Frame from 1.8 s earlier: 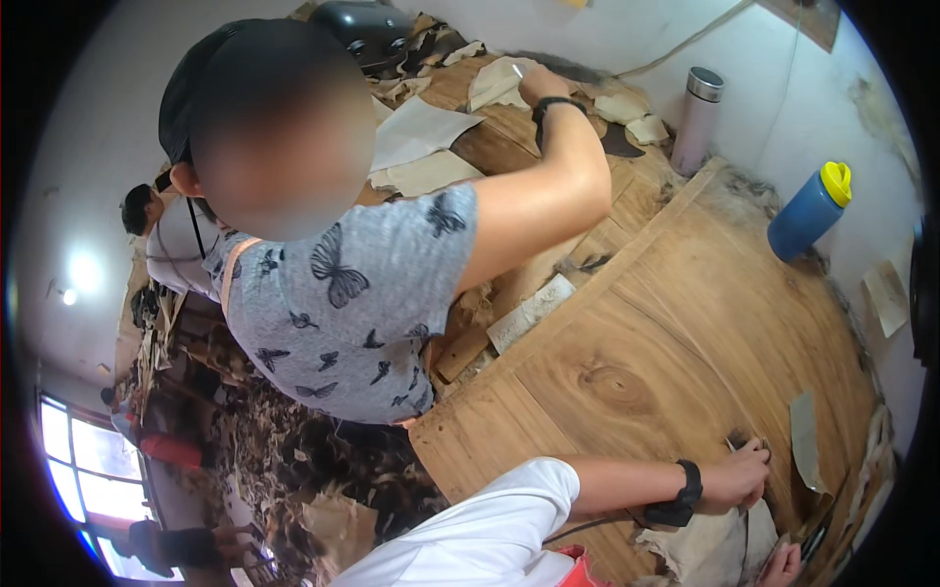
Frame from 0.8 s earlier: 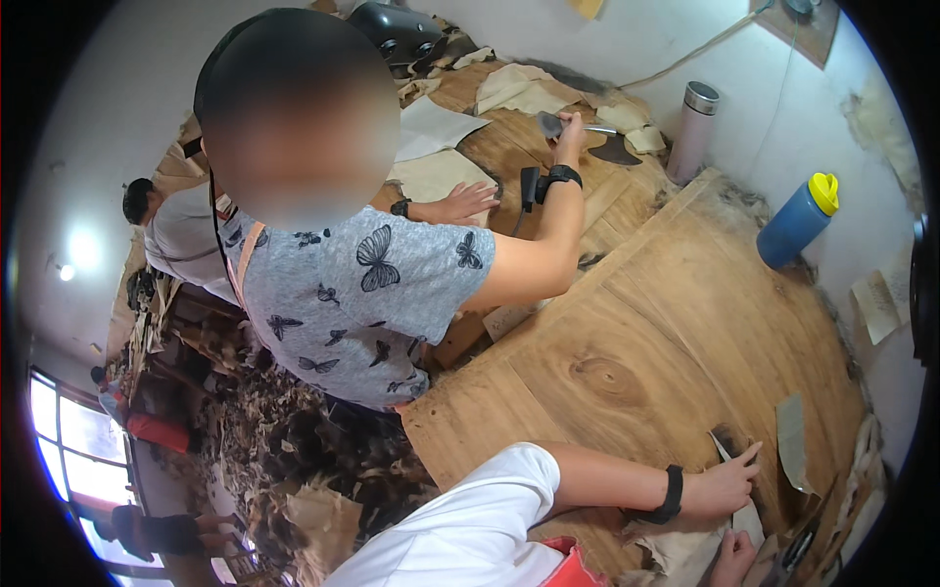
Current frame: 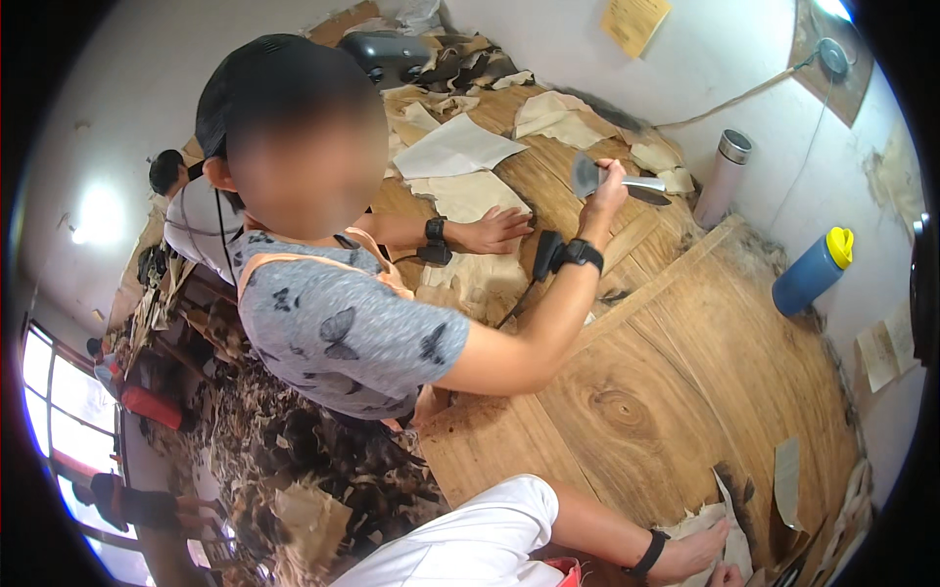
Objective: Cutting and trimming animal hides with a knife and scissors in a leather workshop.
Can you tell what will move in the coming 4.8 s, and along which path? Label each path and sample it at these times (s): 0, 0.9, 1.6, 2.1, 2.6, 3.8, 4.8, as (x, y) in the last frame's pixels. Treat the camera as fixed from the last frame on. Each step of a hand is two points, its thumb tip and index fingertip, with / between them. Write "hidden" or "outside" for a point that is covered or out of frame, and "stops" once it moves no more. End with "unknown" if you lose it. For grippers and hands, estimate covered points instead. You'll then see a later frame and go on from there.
narrow tapered hide strip: (734, 536) (734, 536) (734, 536) (708, 581) (712, 576) outside outside
left hand: (694, 570)/(708, 550) (687, 565)/(703, 542) (644, 549)/(711, 524) (650, 560)/(733, 513) (647, 554)/(729, 502) outside outside
right hand: (723, 565)/(716, 572) (717, 566)/(713, 583) outside (701, 564)/(708, 555) (714, 531)/(721, 520) outside outside

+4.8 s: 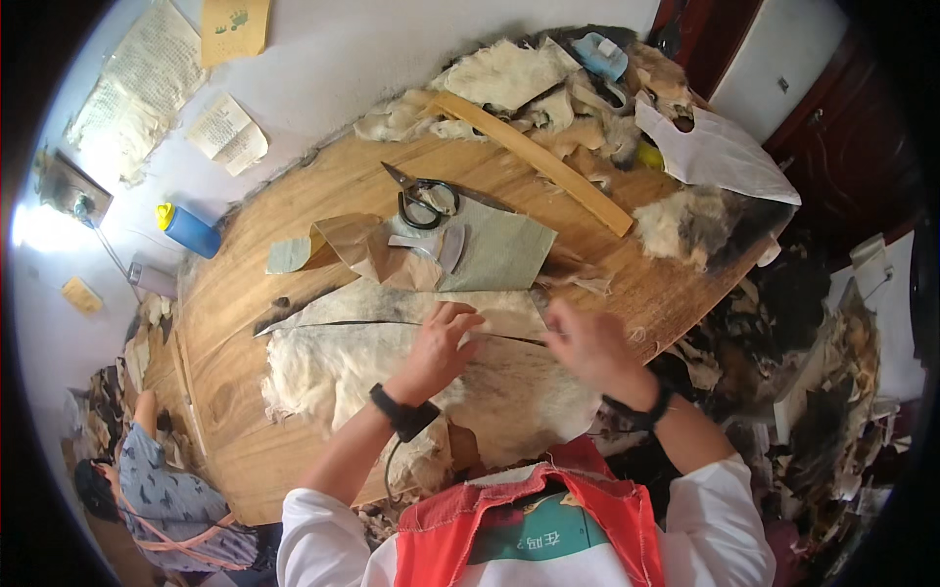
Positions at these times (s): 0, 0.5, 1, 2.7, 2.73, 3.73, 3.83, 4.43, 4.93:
needle with white thread: (549, 326) (501, 328) (501, 328) (496, 352) (503, 358) (505, 388) (505, 404) (511, 344) (503, 351)
left hand: (475, 344)/(477, 321) (484, 339)/(487, 327) (491, 334)/(490, 324) (488, 334)/(488, 328) (488, 333)/(488, 327) (489, 332)/(488, 324) (490, 331)/(488, 323) (494, 326)/(491, 323) (497, 359)/(499, 348)
right hand: (545, 333)/(558, 317) (508, 341)/(511, 326) (506, 331)/(515, 326) (504, 377)/(502, 372) (524, 375)/(523, 373) (519, 416)/(522, 417) (516, 435)/(520, 433) (518, 354)/(524, 358) (512, 344)/(517, 351)

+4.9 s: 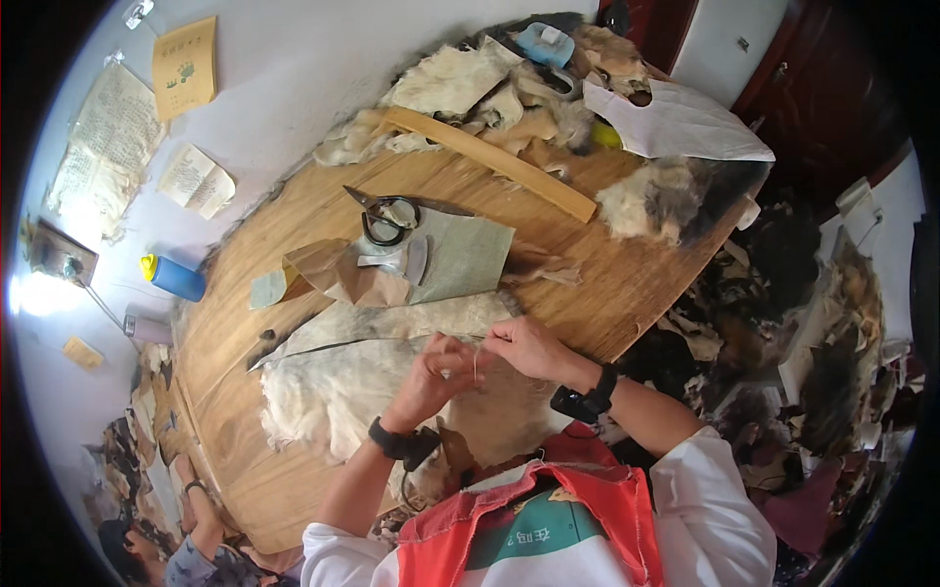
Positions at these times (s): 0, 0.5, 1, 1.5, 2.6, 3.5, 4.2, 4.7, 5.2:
black-handled scissors: (382, 216) (382, 216) (382, 216) (382, 216) (382, 216) (374, 213) (402, 167) stops
curved steel leather knife: (410, 260) (410, 260) (410, 260) (410, 260) (410, 260) (410, 260) (410, 260) (361, 254) (452, 192)
needle with white thread: (476, 357) (470, 355) (492, 387) (520, 364) hidden hidden hidden hidden hidden
left hand: (473, 365)/(473, 354) (472, 367)/(475, 357) (463, 332)/(462, 329) (454, 337)/(459, 342) (485, 338)/(437, 314) (397, 372)/(356, 341) (408, 435)/(367, 385) (358, 396)/(319, 362) (365, 407)/(336, 379)
right hand: (483, 348)/(490, 355) (481, 363)/(483, 367) (517, 426)/(524, 424) (554, 381)/(562, 380) (562, 43)/(564, 51) (399, 237)/(394, 227) (421, 180)/(414, 173) (389, 257)/(384, 249) (463, 205)/(477, 199)

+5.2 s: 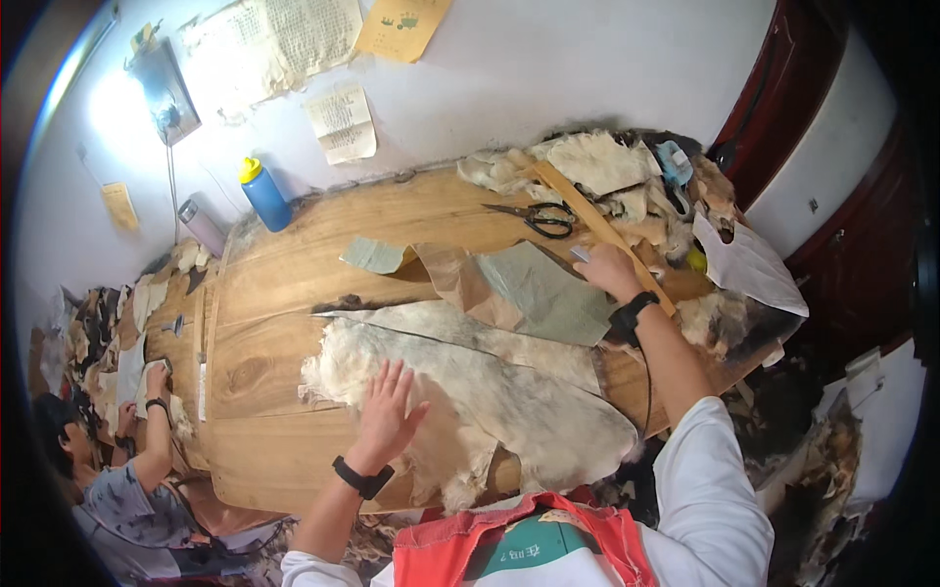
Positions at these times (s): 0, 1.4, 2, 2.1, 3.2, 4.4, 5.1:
curved steel leather knife: (585, 255) (572, 357) (550, 301) (561, 277) (568, 358) (610, 417) (593, 357)
yellow and grey-green paper pattern: (496, 286) (451, 356) (459, 365) (459, 365) (440, 360) (422, 347) (422, 347)
large dark rounded plate weight: hidden (537, 278) (536, 267) (553, 282) (450, 357) stops
left hand: (428, 405)/(410, 368) (462, 418)/(469, 394) (451, 425)/(436, 353) (447, 420)/(427, 348) (360, 348)/(351, 314) (532, 453)/(529, 401) (603, 423)/(579, 405)
right hand: (579, 269)/(588, 268) (572, 377)/(582, 375) (559, 319)/(565, 301) (577, 284)/(584, 278) (565, 372)/(573, 340) (601, 429)/(615, 423) (572, 346)/(559, 368)

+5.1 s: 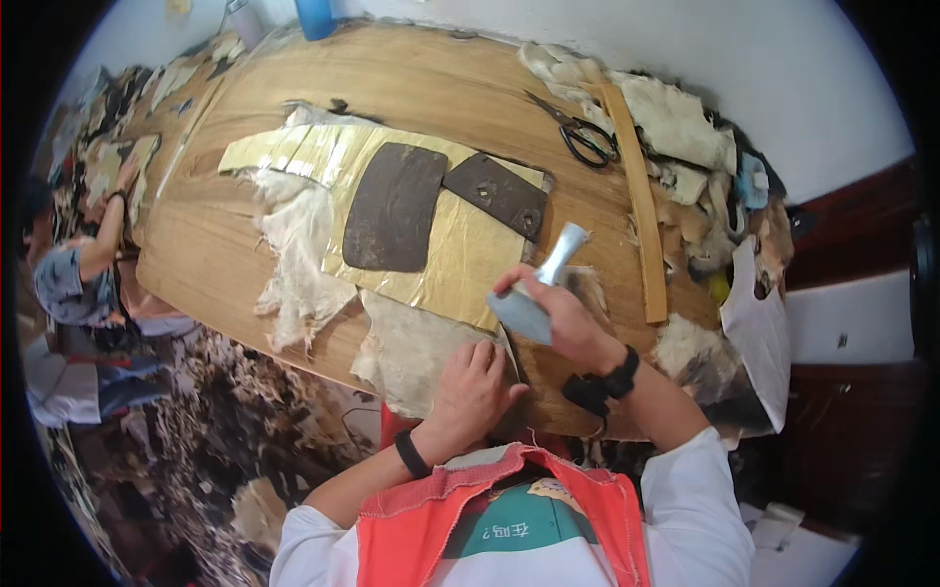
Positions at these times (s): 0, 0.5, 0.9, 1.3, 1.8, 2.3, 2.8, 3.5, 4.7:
curved steel leather knife: (532, 298) (500, 306) (505, 310) (491, 304) (458, 291) (399, 265) (367, 257) (356, 230) (364, 271)
large cream fur hide: (323, 279) (323, 279) (323, 279) (323, 279) (323, 279) (323, 279) (323, 279) (323, 279) (285, 199)
broad cream hide offcut: (416, 352) (379, 361) (358, 354) (355, 354) (352, 360) (339, 364) (342, 370) (201, 342) (205, 246)
left hand: (516, 385)/(502, 350) (508, 375)/(505, 365) (492, 366)/(493, 352) (491, 370)/(492, 355) (480, 377)/(486, 358) (464, 402)/(477, 381) (462, 423)/(475, 405) (179, 295)/(181, 278) (303, 275)/(316, 266)
right hand: (527, 277)/(499, 293) (477, 323)/(458, 315) (483, 326)/(468, 320) (461, 319)/(447, 311) (433, 306)/(420, 302) (380, 288)/(372, 284) (354, 278)/(349, 274) (339, 230)/(332, 240) (345, 267)/(348, 259)

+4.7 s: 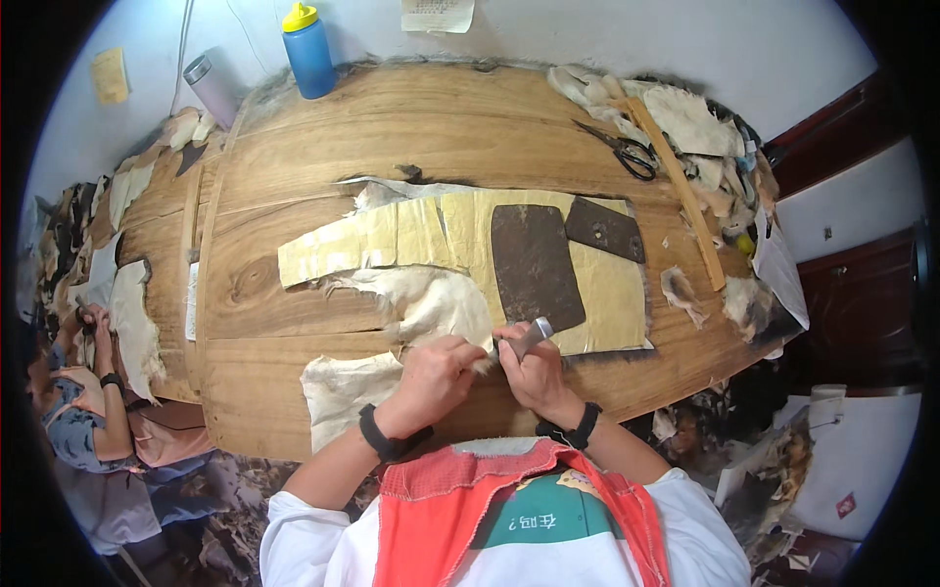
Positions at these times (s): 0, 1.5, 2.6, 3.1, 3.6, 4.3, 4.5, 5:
curved steel leather knife: (526, 339) (501, 232) (461, 239) (466, 248) (417, 251) (330, 254) (343, 213) (686, 230)
large cream fur hide: (441, 301) (429, 305) (410, 292) (415, 294) (394, 290) (374, 203) stops
long furry hide offcut: hidden hidden hidden hidden hidden (407, 330) (329, 346) (381, 401)
left hand: (467, 366)/(481, 353) (339, 277)/(311, 266) (475, 309)/(456, 295) (453, 316)/(456, 301) (441, 332)/(443, 296) (390, 392)/(406, 362) (329, 398)/(299, 356) (373, 430)/(362, 393)
right hand: (505, 342)/(500, 332) (484, 235)/(471, 242) (446, 255)/(434, 255) (447, 272)/(431, 266) (401, 275)/(386, 273) (325, 284)/(318, 286) (332, 227)/(325, 233) (669, 229)/(668, 231)

